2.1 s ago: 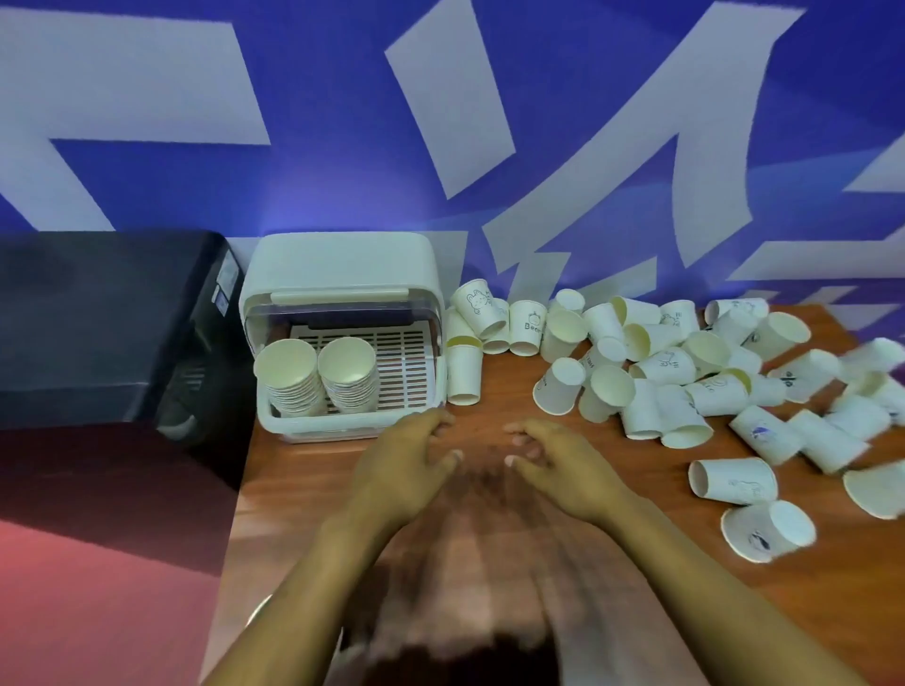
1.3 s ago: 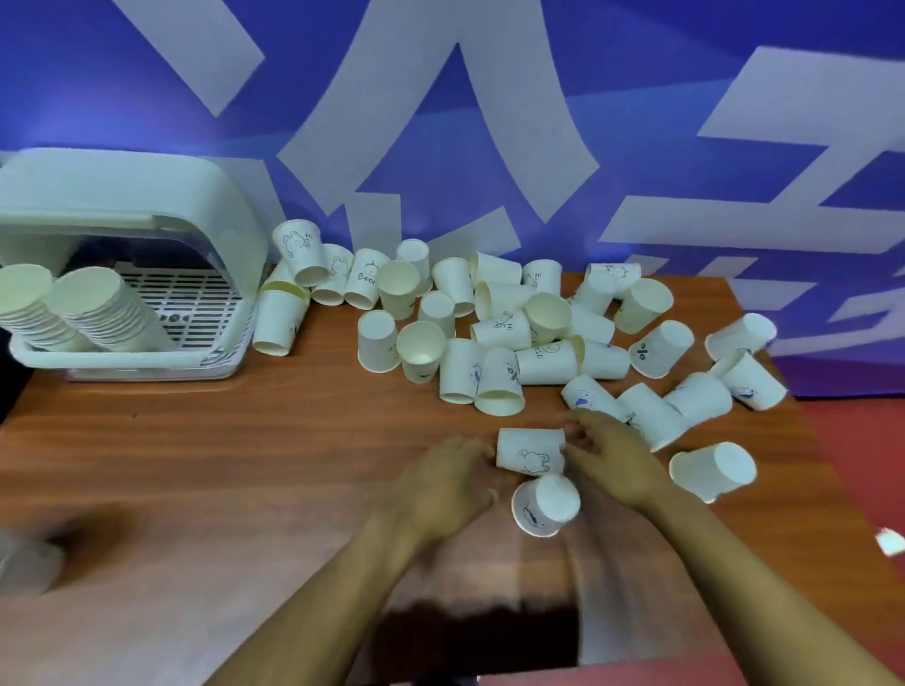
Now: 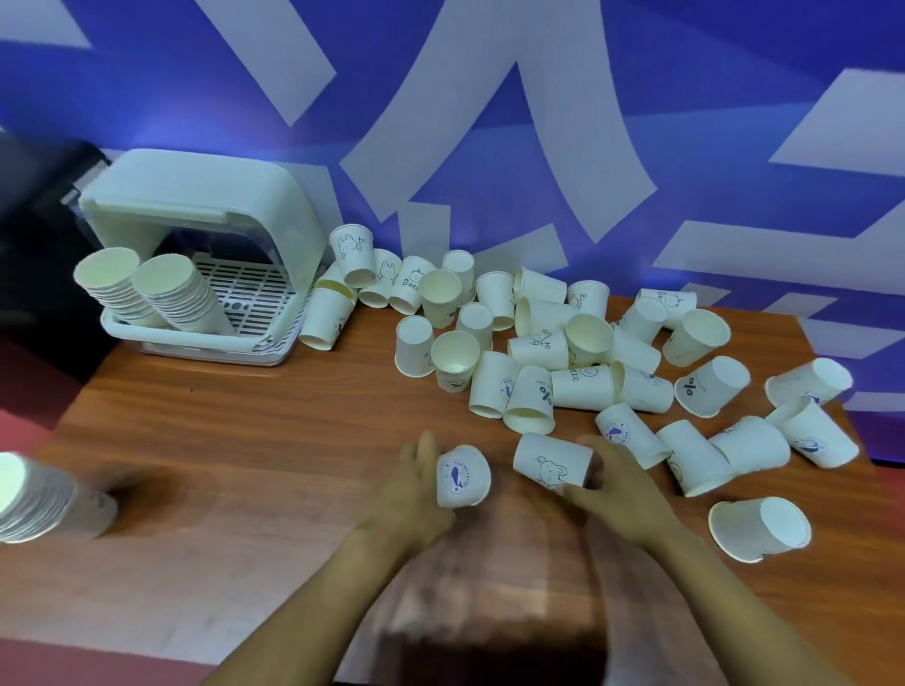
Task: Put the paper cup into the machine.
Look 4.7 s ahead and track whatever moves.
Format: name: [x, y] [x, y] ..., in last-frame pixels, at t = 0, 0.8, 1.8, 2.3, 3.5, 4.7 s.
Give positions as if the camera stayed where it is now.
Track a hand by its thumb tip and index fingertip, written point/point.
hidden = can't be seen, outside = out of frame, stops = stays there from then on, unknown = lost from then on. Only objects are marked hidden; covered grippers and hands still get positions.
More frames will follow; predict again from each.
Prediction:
white paper cup with blue whale print: [461, 477] [200, 368] [192, 280] [227, 286] [189, 297] hidden
white paper cup with bear drawing: [552, 463] [312, 369] [281, 327] [307, 327] [230, 282] hidden
left hand: [449, 508]/[435, 465] [218, 386]/[213, 341] [199, 308]/[197, 255] [222, 304]/[229, 263] [153, 311]/[157, 247] [116, 301]/[102, 241]
right hand: [557, 489]/[569, 446] [307, 392]/[333, 335] [266, 336]/[290, 284] [293, 336]/[313, 284] [210, 297]/[217, 244] [139, 312]/[170, 244]

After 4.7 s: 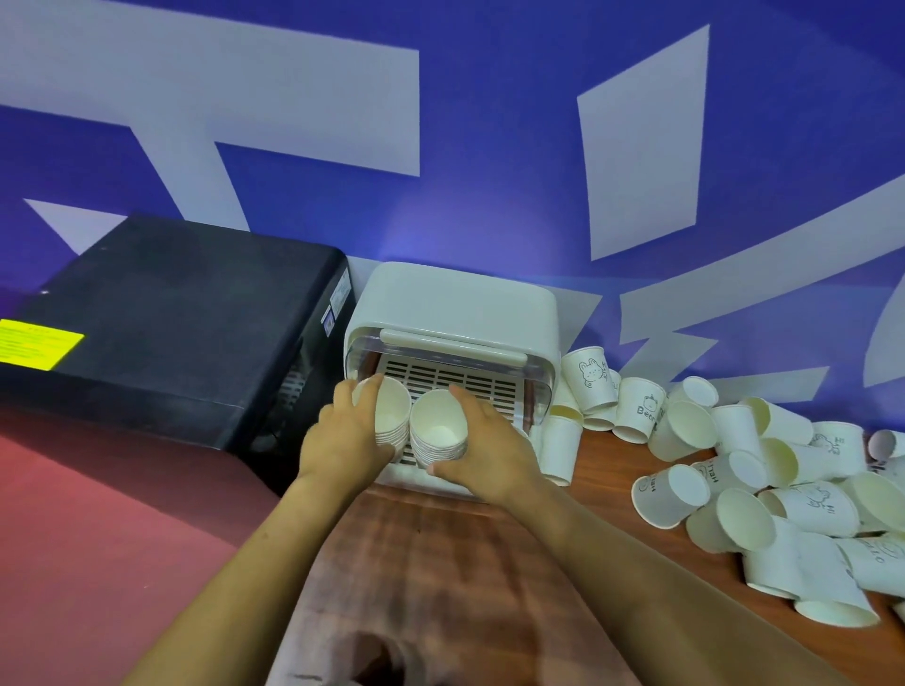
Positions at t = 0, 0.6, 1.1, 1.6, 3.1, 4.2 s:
stack of white paper cups: [385, 413] [425, 375] stops
stack of white paper cups: [438, 427] [466, 391] [475, 388] stops
white paper cup with smiley print: [670, 495] [670, 495] [670, 495] [670, 495] [680, 502] [551, 510]
white paper cup: [731, 522] [731, 522] [731, 522] [731, 522] [739, 518] [635, 523]
left hand: [393, 446]/[376, 372] [442, 381]/[409, 335] [440, 385]/[408, 336] [511, 478]/[497, 427] [692, 510]/[671, 467] [590, 550]/[542, 455]
right hand: [428, 465]/[450, 381] [456, 413]/[464, 375] [460, 406]/[483, 366] [561, 507]/[562, 486] [743, 528]/[751, 469] [636, 547]/[650, 476]

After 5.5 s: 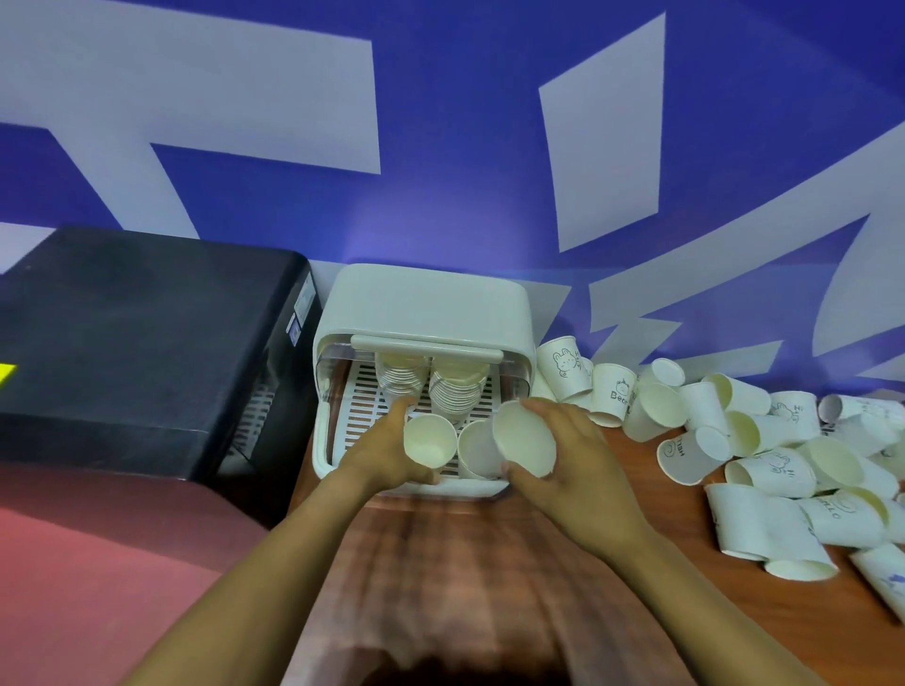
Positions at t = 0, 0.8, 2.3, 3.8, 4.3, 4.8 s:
white paper cup: [515, 440] [426, 440] [479, 450] stops
white paper cup with blue print: [738, 521] [738, 521] [707, 514] [596, 550] [448, 453] [415, 421]
white paper cup with percent sign: [795, 540] [795, 540] [799, 539] [672, 545] [544, 463] [499, 434]
left hand: [441, 485]/[415, 397] [426, 487]/[397, 395] [774, 523]/[719, 497] [654, 580]/[610, 509] [463, 497]/[442, 418] [447, 439]/[410, 389]
right hand: [503, 467]/[516, 400] [425, 465]/[438, 404] [811, 545]/[824, 541] [684, 567]/[689, 505] [536, 492]/[559, 412] [479, 456]/[500, 392]

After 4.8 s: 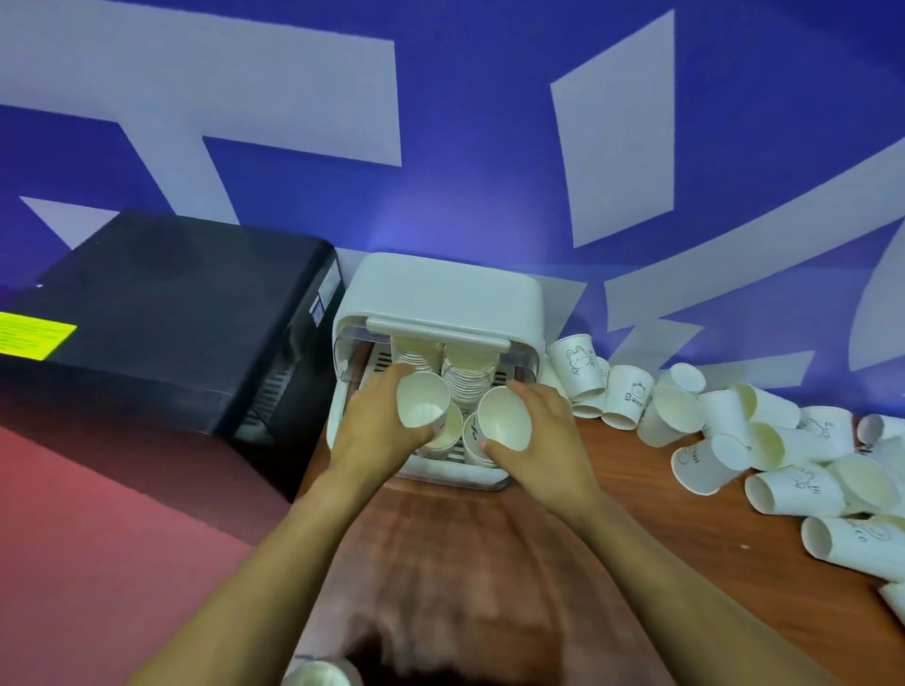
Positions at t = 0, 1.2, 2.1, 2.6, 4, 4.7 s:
white paper cup with blue print: [423, 402] [443, 427] stops
white paper cup with percent sign: [502, 420] [489, 433] stops
white paper cup with smiley and lettering: [855, 546] [855, 546] [855, 546] [855, 546] [862, 560] [518, 510]
white paper cup with blue whale print: outside outside outside outside [892, 572] [610, 531]
left hand: [450, 420]/[420, 371] [464, 459]/[442, 379] [775, 595]/[742, 522] outside/[874, 551] [900, 593]/[859, 513] [531, 531]/[501, 451]
right hand: [480, 437]/[506, 380] [499, 471]/[517, 411] [834, 630]/[819, 571] outside outside [611, 543]/[632, 473]

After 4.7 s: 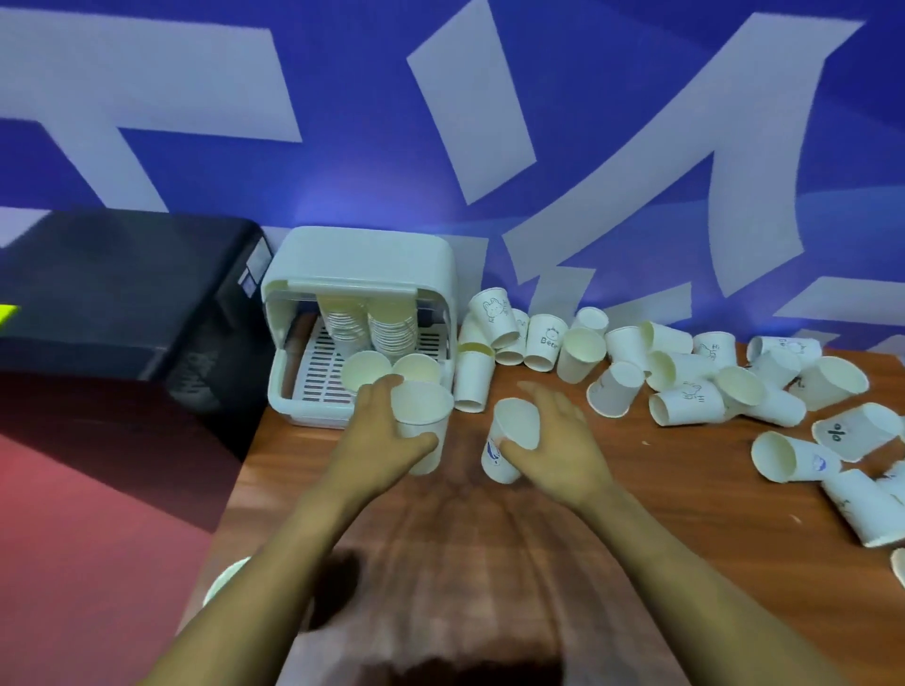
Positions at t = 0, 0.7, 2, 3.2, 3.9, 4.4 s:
white paper cup with smiley and lettering: [421, 421] [347, 336] [366, 371] stops
white paper cup with blue whale print: [511, 438] [419, 353] [415, 377] stops
white paper cup with percent sign: outside outside outside outside outside [893, 573]
left hand: [429, 433]/[403, 374] [366, 361]/[340, 315] [440, 421]/[419, 346] [805, 596]/[759, 507] [863, 570]/[866, 498] [892, 529]/outside
right hand: [500, 438]/[518, 383] [400, 361]/[420, 312] [490, 460]/[504, 408] [874, 629]/[853, 556] outside outside

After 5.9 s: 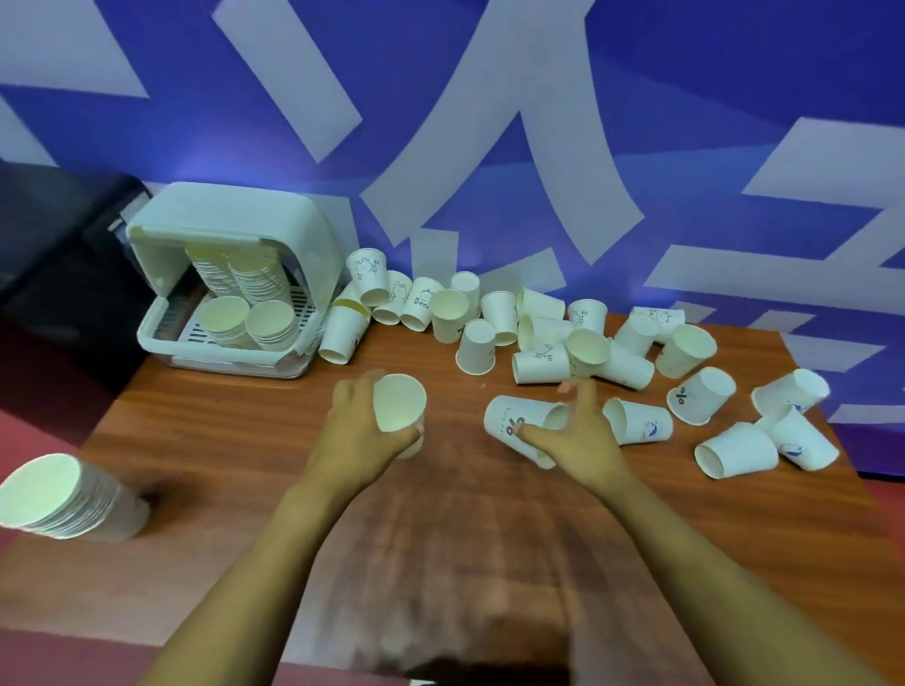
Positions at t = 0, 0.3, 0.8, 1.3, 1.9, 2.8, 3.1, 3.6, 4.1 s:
white paper cup: [400, 410] [371, 397] [200, 328] [166, 278] [229, 313] [218, 312] stops
white paper cup with percent sign: [525, 427] [481, 399] [316, 349] [262, 296] [271, 321] stops
left hand: [419, 425]/[384, 365] [393, 412]/[358, 370] [208, 340]/[186, 291] [174, 290]/[155, 240] [231, 334]/[225, 288] [287, 361]/[298, 314] [380, 385]/[379, 339] [482, 366]/[468, 317] [496, 341]/[488, 318]
right hand: [518, 425]/[559, 389] [476, 389]/[497, 378] [288, 357]/[324, 318] [233, 304]/[264, 256] [248, 337]/[274, 288] [347, 384]/[371, 340] [440, 401]/[457, 355] [546, 376]/[547, 336] [559, 372]/[547, 339]

